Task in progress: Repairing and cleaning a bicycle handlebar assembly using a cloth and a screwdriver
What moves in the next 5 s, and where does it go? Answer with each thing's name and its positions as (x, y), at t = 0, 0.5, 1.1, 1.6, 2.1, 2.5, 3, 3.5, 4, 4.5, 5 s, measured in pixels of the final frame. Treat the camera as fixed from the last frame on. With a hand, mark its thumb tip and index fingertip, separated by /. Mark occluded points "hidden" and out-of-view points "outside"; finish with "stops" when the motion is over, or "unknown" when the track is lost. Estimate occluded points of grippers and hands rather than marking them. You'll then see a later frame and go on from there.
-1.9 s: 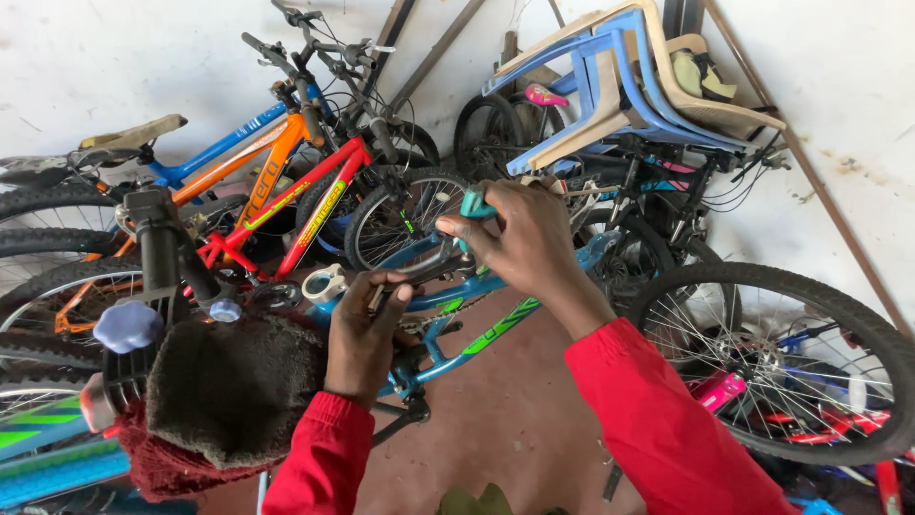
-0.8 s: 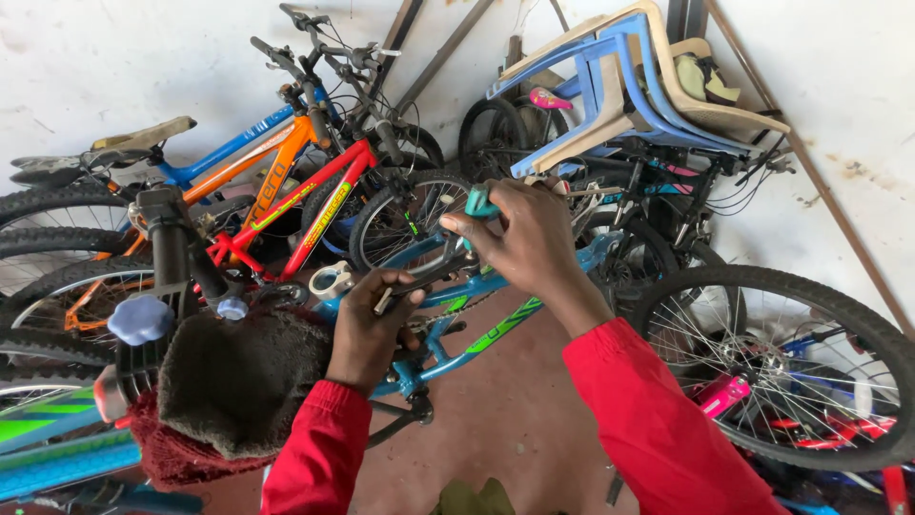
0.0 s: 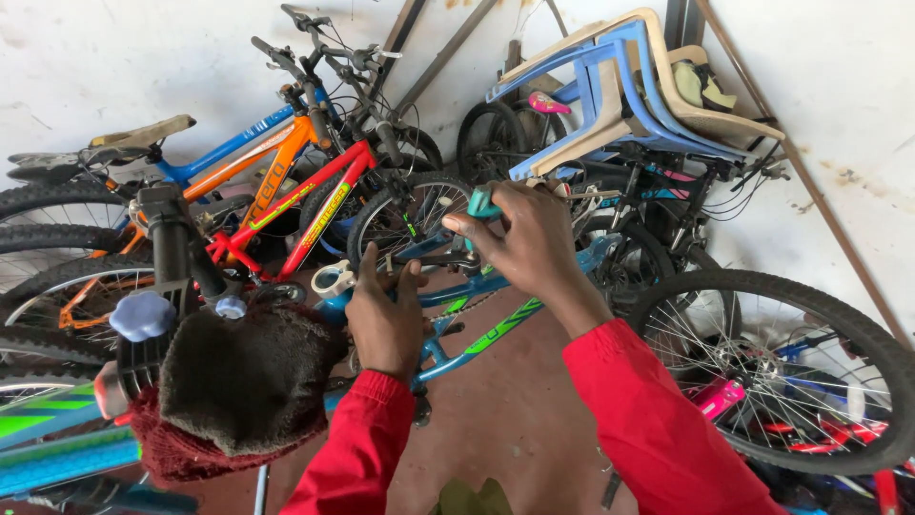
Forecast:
teal-handled hex key: (480, 205) (478, 203) (479, 205) (517, 156) (467, 246) (485, 250) (479, 305) (490, 302) (526, 301) (570, 247) (480, 166)
black V-brake arm: hidden hidden (451, 364) (441, 329) (376, 252) (408, 194) (435, 224) (439, 230) (438, 240) (437, 234) (440, 232)
left hand: (416, 263)/(376, 250) (450, 311)/(421, 279) (454, 298)/(450, 258) (423, 349)/(414, 287) (348, 247)/(349, 196) (392, 193)/(407, 150) (438, 212)/(458, 213) (431, 224)/(449, 221) (436, 228)/(447, 222) (422, 229)/(447, 218) (432, 230)/(449, 220)
right hand: (448, 220)/(487, 226) (445, 217)/(494, 228) (442, 216)/(488, 228) (486, 158)/(520, 193) (435, 265)/(445, 232) (461, 270)/(450, 260) (463, 281)/(468, 236) (470, 281)/(473, 233) (519, 320)/(490, 251) (584, 253)/(568, 257) (485, 170)/(468, 168)

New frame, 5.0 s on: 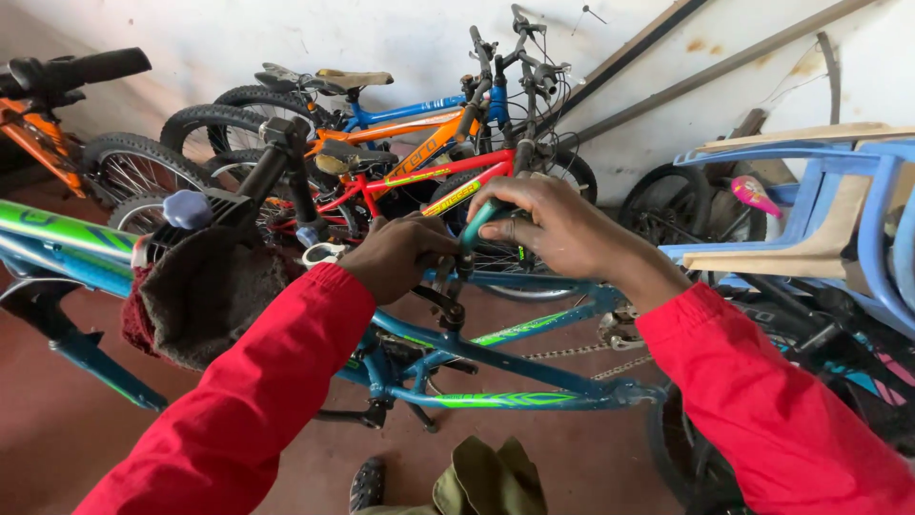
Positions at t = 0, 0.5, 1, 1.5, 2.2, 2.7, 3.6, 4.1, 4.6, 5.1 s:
teal-handled hex key: (479, 222) (480, 209) (476, 208) (477, 241) (461, 202) (469, 192) (472, 189) (489, 133) (569, 269) (564, 322)
left hand: (443, 262)/(466, 262) (441, 260)/(468, 254) (445, 260)/(468, 263) (448, 259)/(467, 264) (441, 254)/(461, 263) (442, 254)/(455, 257) (441, 244)/(465, 249) (445, 275)/(473, 248) (450, 279)/(472, 256) (453, 275)/(469, 257)
right hand: (481, 228)/(467, 217) (477, 218)/(467, 205) (477, 214)/(453, 197) (460, 226)/(446, 221) (442, 201)/(452, 170) (456, 199)/(465, 191) (458, 192)/(463, 179) (478, 114)/(491, 118) (585, 272)/(572, 255) (557, 328)/(575, 320)

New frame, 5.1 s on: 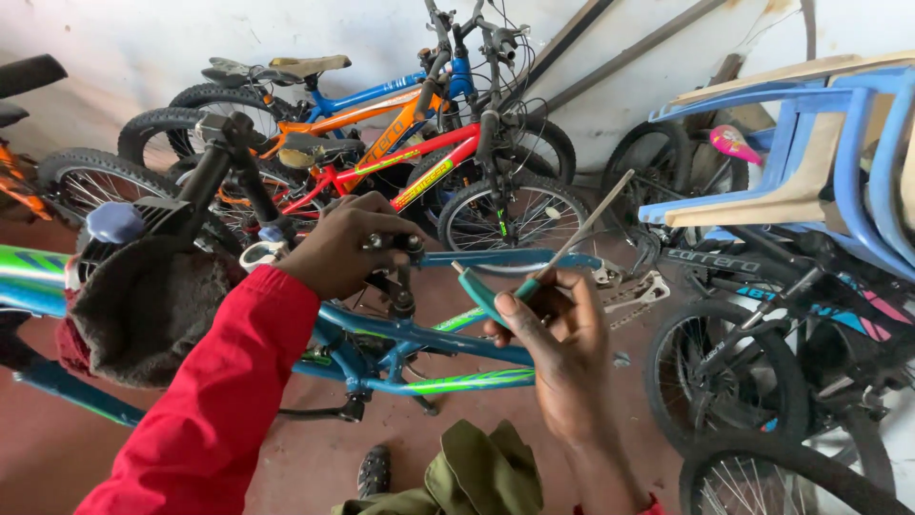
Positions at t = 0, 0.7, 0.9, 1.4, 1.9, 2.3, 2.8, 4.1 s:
teal-handled hex key: (515, 296) (500, 300) (495, 292) (434, 185) (406, 175) (409, 174) (384, 183) (442, 175)
black V-brake arm: (399, 245) (398, 245) (398, 240) (394, 242) (403, 238) (405, 241) (408, 243) (325, 205)
left hand: (409, 259)/(424, 238) (407, 258)/(422, 234) (412, 253)/(424, 230) (416, 256)/(419, 224) (422, 254)/(417, 222) (417, 254)/(413, 222) (416, 256)/(412, 227) (257, 177)/(337, 164)
right hand: (507, 303)/(527, 293) (489, 306)/(516, 289) (478, 298)/(508, 287) (423, 184)/(415, 151) (397, 180)/(380, 158) (397, 175)/(382, 150) (389, 188)/(372, 184) (433, 221)/(418, 129)

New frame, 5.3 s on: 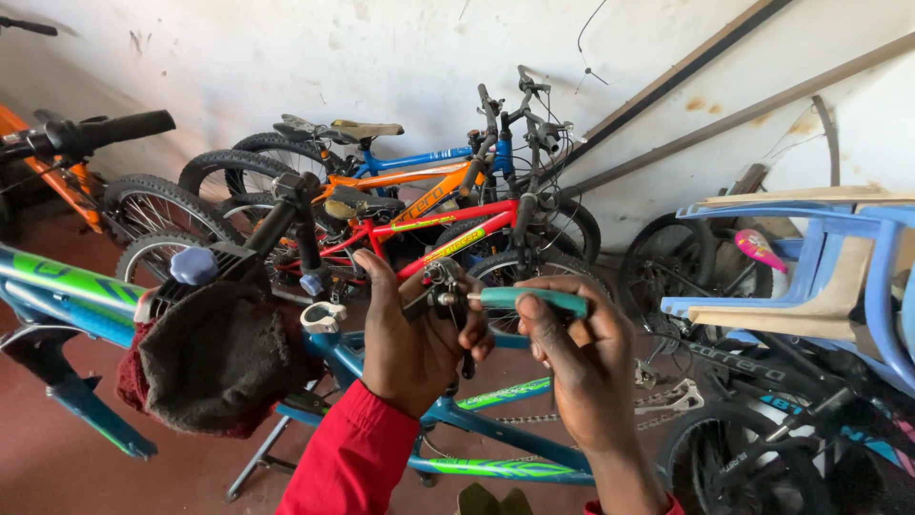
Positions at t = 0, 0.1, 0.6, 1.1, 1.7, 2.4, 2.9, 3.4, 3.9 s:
teal-handled hex key: (532, 299) (529, 304) (541, 305) (540, 317) (533, 295) (515, 297) (558, 334) (517, 337) (524, 324)
black V-brake arm: (445, 290) (448, 292) (452, 291) (464, 296) (461, 299) (449, 294) (454, 290) (464, 300) (464, 302)
left hand: (356, 251)/(467, 290) (362, 253)/(463, 287) (383, 258)/(457, 287) (417, 269)/(482, 283) (398, 256)/(473, 287) (386, 243)/(453, 278) (397, 247)/(458, 282) (423, 261)/(477, 295) (423, 262)/(484, 297)
right hand: (529, 304)/(522, 298) (523, 305)/(517, 300) (529, 300)/(521, 313) (541, 302)/(536, 325) (491, 278)/(529, 295) (515, 297)/(523, 264) (489, 307)/(518, 309) (466, 299)/(504, 294) (473, 298)/(478, 292)

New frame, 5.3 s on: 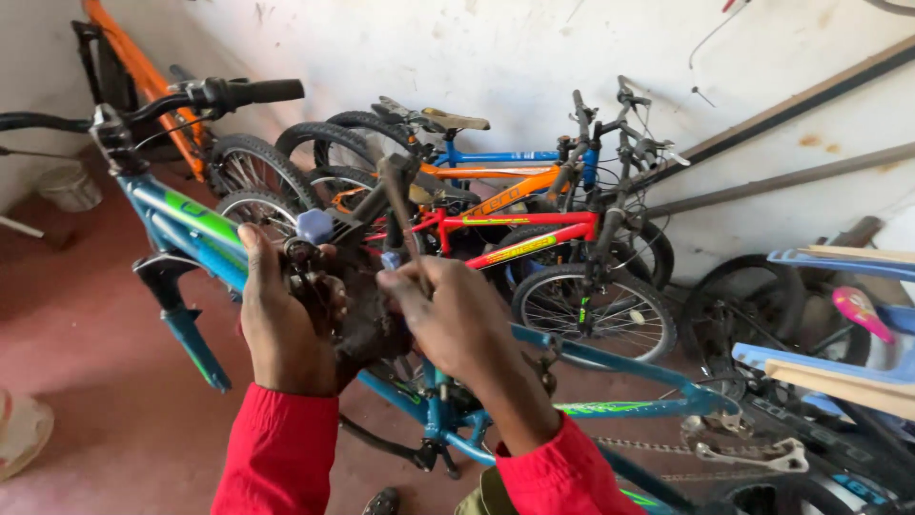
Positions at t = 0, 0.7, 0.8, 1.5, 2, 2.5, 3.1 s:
teal-handled hex key: (423, 279) (330, 280) (355, 257) (670, 319) (619, 323) (621, 325) (597, 322)
black V-brake arm: (306, 272) (424, 284) (441, 286) (565, 298) (567, 312) (573, 311) (569, 327)
left hand: (248, 233)/(313, 255) (257, 283)/(276, 307) (246, 286)/(270, 306) (571, 326)/(600, 264) (556, 315)/(586, 303) (566, 318)/(586, 288) (549, 328)/(587, 313)
right hand: (383, 281)/(390, 294) (351, 287)/(367, 296) (344, 280)/(360, 292) (601, 292)/(592, 274) (567, 325)/(579, 303) (576, 337)/(587, 307) (574, 343)/(571, 315)

